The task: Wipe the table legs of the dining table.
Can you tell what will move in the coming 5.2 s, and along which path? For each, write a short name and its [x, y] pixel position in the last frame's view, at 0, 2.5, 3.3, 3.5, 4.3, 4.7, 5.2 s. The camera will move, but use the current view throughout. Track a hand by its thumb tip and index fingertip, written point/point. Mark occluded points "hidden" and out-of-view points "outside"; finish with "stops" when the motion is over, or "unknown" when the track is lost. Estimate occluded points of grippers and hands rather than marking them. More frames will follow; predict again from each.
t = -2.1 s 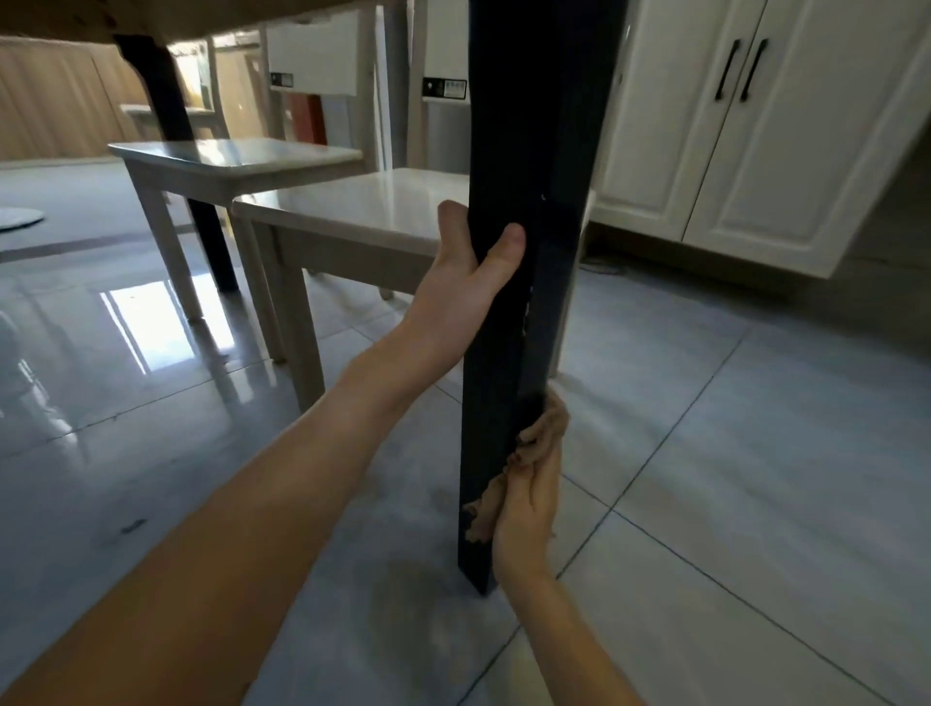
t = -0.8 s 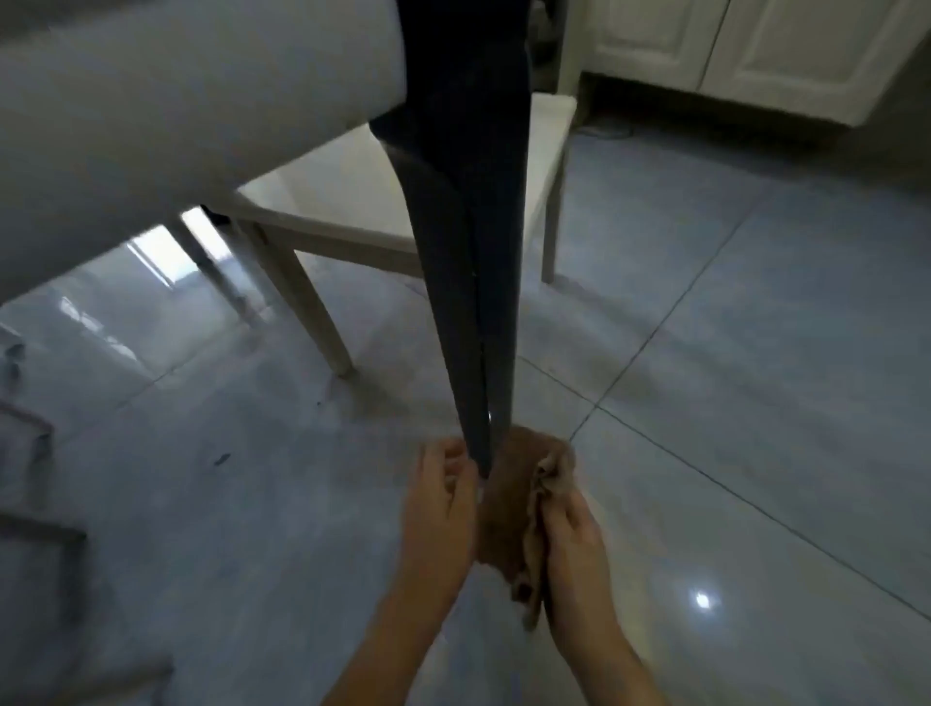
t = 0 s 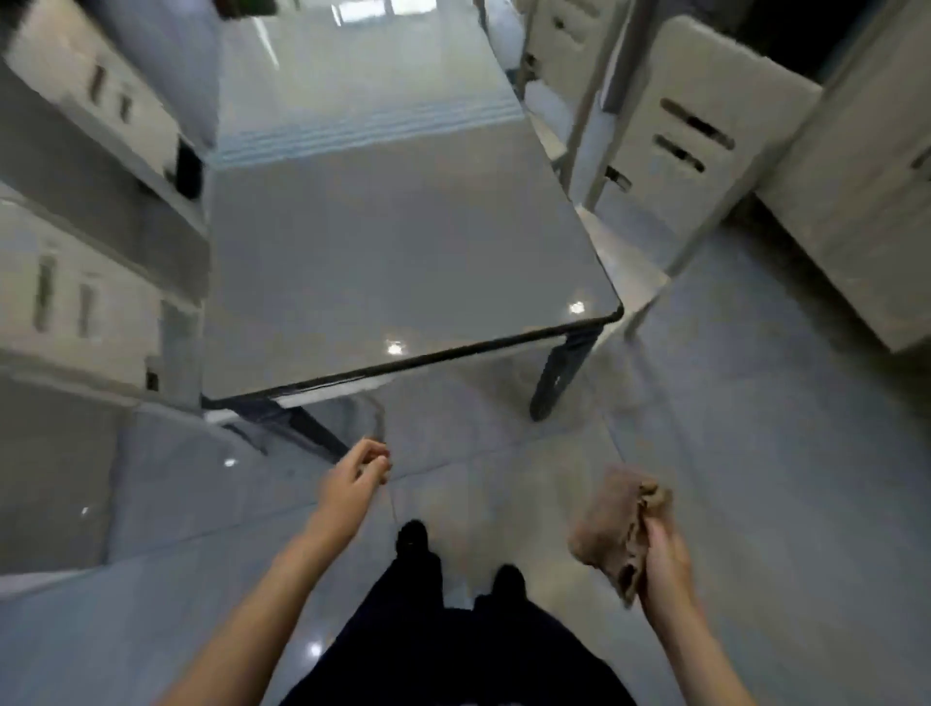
brown rag: [617, 527] hidden [251, 411] [271, 424] [277, 425] [295, 437] [312, 450]

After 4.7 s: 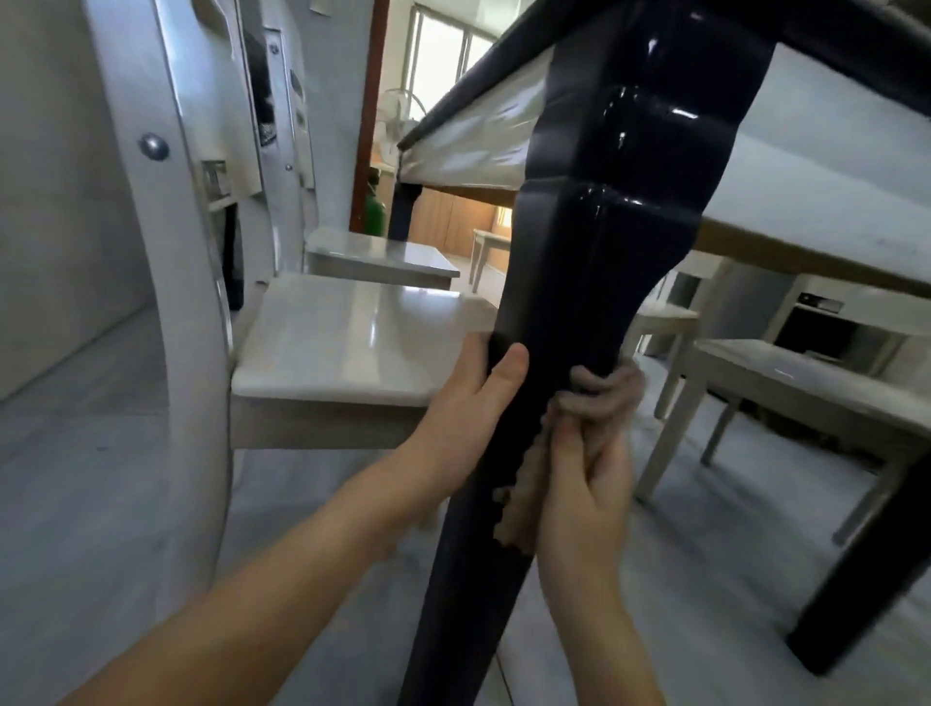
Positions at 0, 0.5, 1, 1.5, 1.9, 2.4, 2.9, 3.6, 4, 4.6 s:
brown rag: [567, 429] [507, 565] [459, 689] [495, 578] [480, 636] [464, 679] [530, 512] outside [620, 547] hidden
left hand: [523, 340]/[524, 353] [521, 340]/[526, 356] [515, 346]/[515, 339] [517, 341]/[517, 333] [514, 344]/[513, 339] [511, 352]/[520, 341] [518, 333]/[531, 353] [516, 344]/[525, 352] [513, 377]/[506, 349] unknown
right hand: [572, 410]/[572, 380] [526, 514]/[536, 479] [479, 658]/[486, 616] [477, 556]/[511, 521] [465, 609]/[509, 567] [455, 650]/[469, 623] [517, 485]/[540, 450] [478, 660]/[481, 636] [642, 512]/[618, 519] unknown

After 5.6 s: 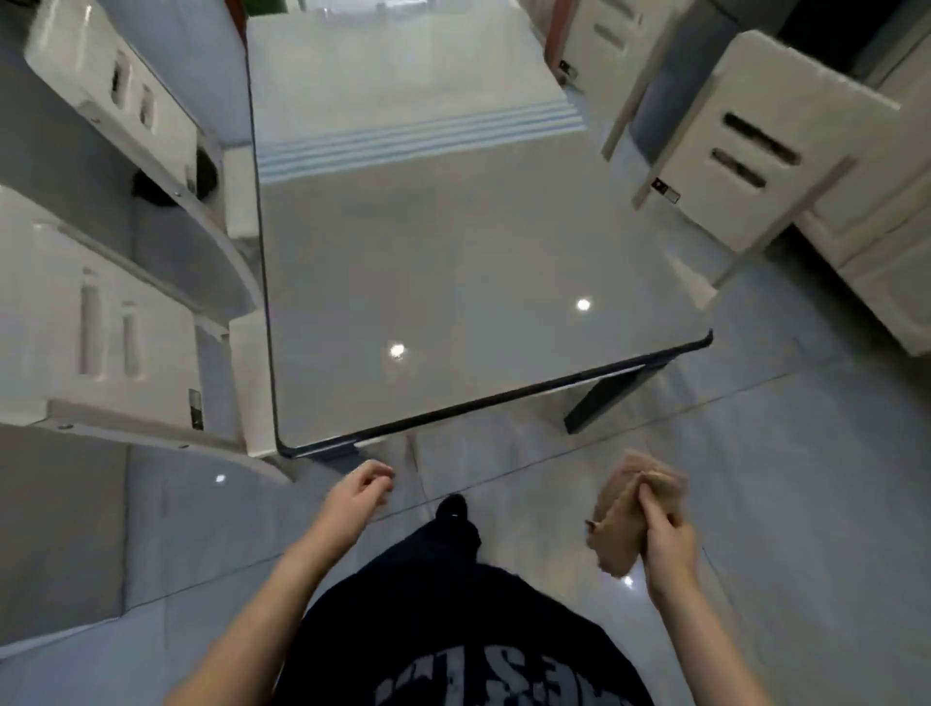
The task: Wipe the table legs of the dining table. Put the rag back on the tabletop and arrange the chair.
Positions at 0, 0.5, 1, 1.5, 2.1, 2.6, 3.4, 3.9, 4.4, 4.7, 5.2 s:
brown rag: [628, 509] [697, 369] [652, 305] [655, 303] [662, 308] stops
left hand: [386, 483]/[395, 484] [491, 346]/[500, 345] [550, 329]/[557, 330] [537, 330]/[541, 330] [562, 322]/[564, 331] [720, 409]/[725, 421] [888, 349]/[884, 359] outside [921, 249]/outside [894, 200]/[901, 204] [893, 73]/[876, 87]
right hand: [638, 477]/[630, 493] [707, 345]/[705, 344] [647, 292]/[646, 286] [676, 290]/[682, 286] [764, 472]/[751, 465] [886, 670]/[868, 657] outside outside outside outside outside

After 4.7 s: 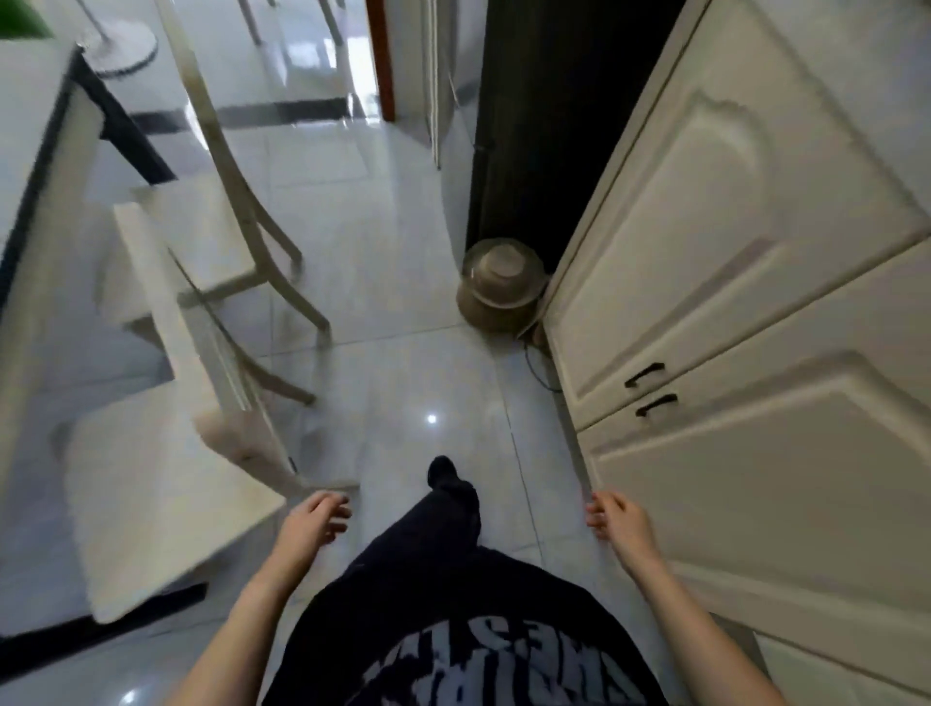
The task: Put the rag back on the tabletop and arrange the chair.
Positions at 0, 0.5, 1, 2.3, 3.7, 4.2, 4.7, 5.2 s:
white wooden chair: [196, 429] [196, 429] [196, 429] [194, 430] [84, 462] [54, 450] [48, 449] [22, 455]
left hand: [338, 500]/[350, 508] [316, 313]/[325, 319] [173, 312]/[146, 334] [118, 404]/[156, 443] outside outside outside outside
right hand: [599, 501]/[587, 505] [513, 270]/[501, 277] [227, 202]/[212, 204] [159, 298]/[204, 280] outside outside outside outside

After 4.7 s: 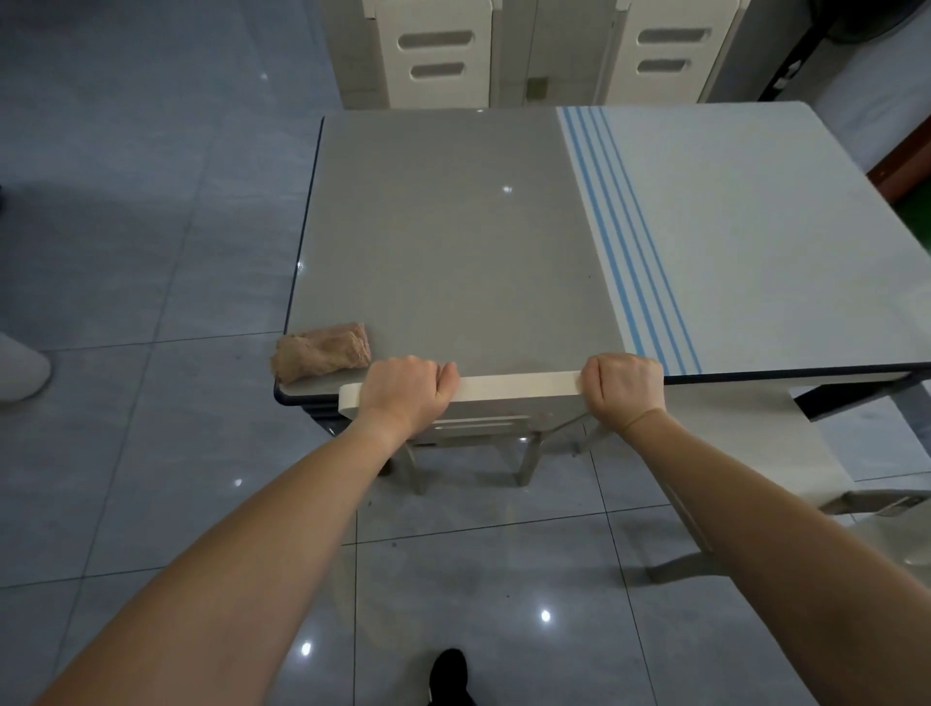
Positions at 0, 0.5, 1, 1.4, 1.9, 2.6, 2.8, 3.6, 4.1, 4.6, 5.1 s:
white wooden chair: [492, 415] [487, 408] [466, 420] stops
white wooden chair: [786, 473] [786, 473] [786, 473] [786, 473] [786, 473] [786, 473] [786, 473] [782, 476] [758, 461] [738, 443] [741, 425]
left hand: [448, 358]/[425, 391] [452, 366]/[443, 369] [616, 697]/outside outside outside outside outside outside outside [929, 420]/[866, 449] [874, 358]/[847, 393]
right hand: [598, 362]/[604, 391] [603, 404]/[602, 385] outside outside outside outside outside outside outside outside outside

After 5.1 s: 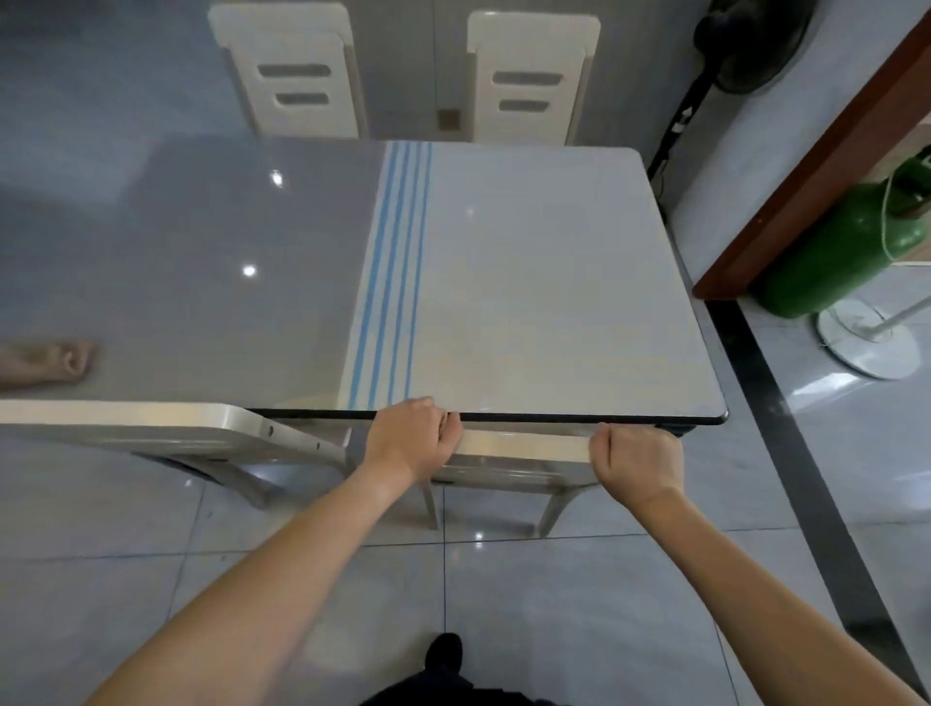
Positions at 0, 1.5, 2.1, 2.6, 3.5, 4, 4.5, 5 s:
white wooden chair: [516, 466] [540, 447] [526, 447] [526, 447] [526, 447] [526, 447] hidden hidden
left hand: [453, 411]/[427, 444] [503, 389]/[485, 421] [610, 556]/[613, 557] [586, 686]/outside [821, 450]/[832, 462] [842, 409]/[854, 418] [799, 333]/[806, 335] [753, 213]/[760, 218]
right hand: [613, 438]/[620, 468] [648, 397]/[658, 429] outside/[849, 700] outside outside outside outside/[930, 294] [899, 219]/[891, 226]

